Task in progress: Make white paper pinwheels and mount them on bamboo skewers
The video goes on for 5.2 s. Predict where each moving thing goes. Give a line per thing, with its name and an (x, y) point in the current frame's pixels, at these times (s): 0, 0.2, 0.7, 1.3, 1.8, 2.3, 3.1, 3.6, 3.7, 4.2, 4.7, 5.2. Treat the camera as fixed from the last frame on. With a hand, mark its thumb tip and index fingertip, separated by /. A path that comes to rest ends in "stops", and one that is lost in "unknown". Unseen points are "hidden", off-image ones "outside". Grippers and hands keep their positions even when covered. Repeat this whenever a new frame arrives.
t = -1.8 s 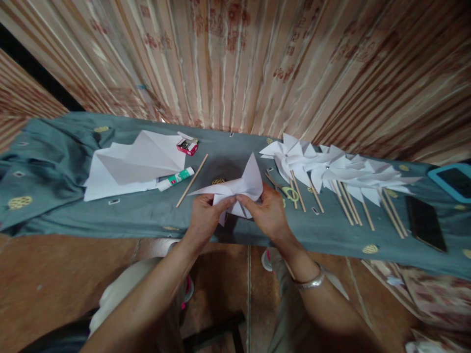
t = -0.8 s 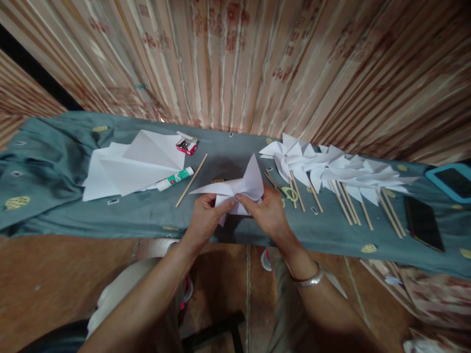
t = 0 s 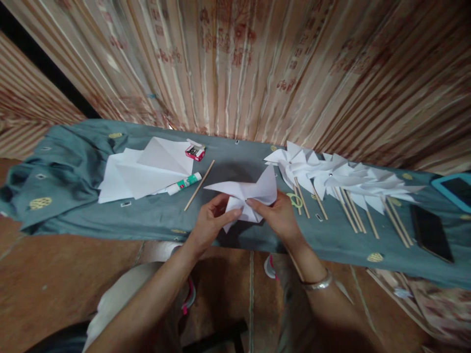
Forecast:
white paper pinwheel: (244, 197) (264, 193) (272, 195) (300, 208) (292, 209) (254, 220) (244, 277) (246, 272) (246, 271) (243, 271) (246, 221) (242, 215)
bamboo skewer: (199, 185) (199, 185) (226, 193) (224, 205) (218, 227) (226, 234) (241, 247) (241, 244) (241, 243) (241, 241) hidden hidden
left hand: (242, 210)/(240, 198) (209, 192)/(209, 188) (216, 210)/(218, 200) (203, 191)/(198, 184) (216, 188)/(220, 181) unknown
right hand: (248, 200)/(249, 193) (261, 196)/(265, 188) (270, 201)/(274, 193) (297, 190)/(291, 187) (284, 196)/(277, 193) (257, 222)/(256, 213) (280, 283)/(268, 250) (289, 282)/(267, 245) (286, 279)/(268, 244) (272, 259)/(269, 234) (248, 221)/(246, 213) (245, 215)/(246, 209)

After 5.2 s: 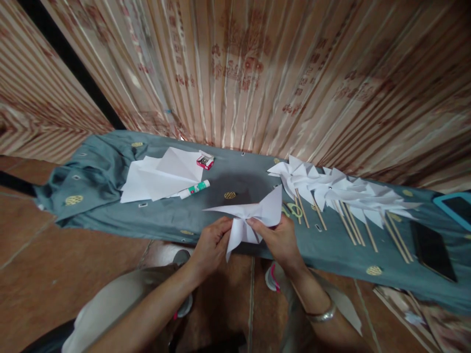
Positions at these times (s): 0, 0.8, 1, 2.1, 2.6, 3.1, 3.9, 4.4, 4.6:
white paper pinwheel: (247, 219) (247, 217) (246, 216) (247, 246) (250, 244) (248, 248) (248, 247) (247, 246) (248, 241)
left hand: (237, 228)/(247, 239) (241, 228)/(242, 243) (242, 227)/(245, 240) (239, 226)/(240, 231) unknown
right hand: (249, 218)/(250, 214) (250, 218)/(248, 219) (249, 218)/(247, 218) (263, 246)/(251, 229) (266, 242)/(254, 229) (264, 243)/(252, 231) (263, 241)/(251, 231) (263, 240)/(253, 233) (260, 235)/(253, 231)

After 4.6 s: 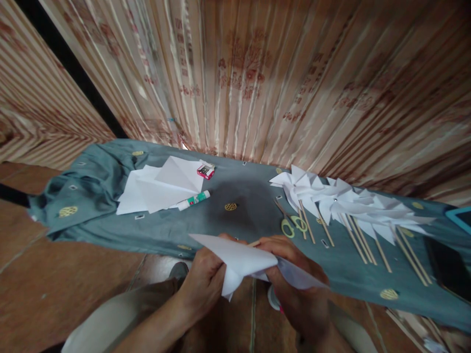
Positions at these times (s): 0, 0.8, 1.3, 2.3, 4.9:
white paper pinwheel: (250, 265) (250, 241) (247, 236) (251, 235) (251, 273)
left hand: (239, 262)/(247, 262) (241, 248)/(248, 261) (239, 246)/(247, 258) (241, 239)/(248, 241) (242, 253)/(245, 263)
right hand: (265, 260)/(256, 254) (252, 240)/(250, 237) (251, 238)/(248, 239) (253, 235)/(251, 234) (266, 269)/(258, 257)

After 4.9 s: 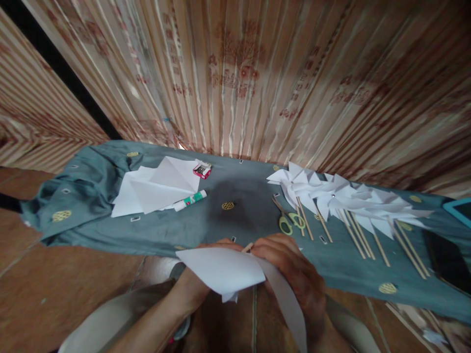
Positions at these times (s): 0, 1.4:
white paper pinwheel: (247, 274) (248, 251)
right hand: (260, 270)/(252, 257) (252, 247)/(245, 235)

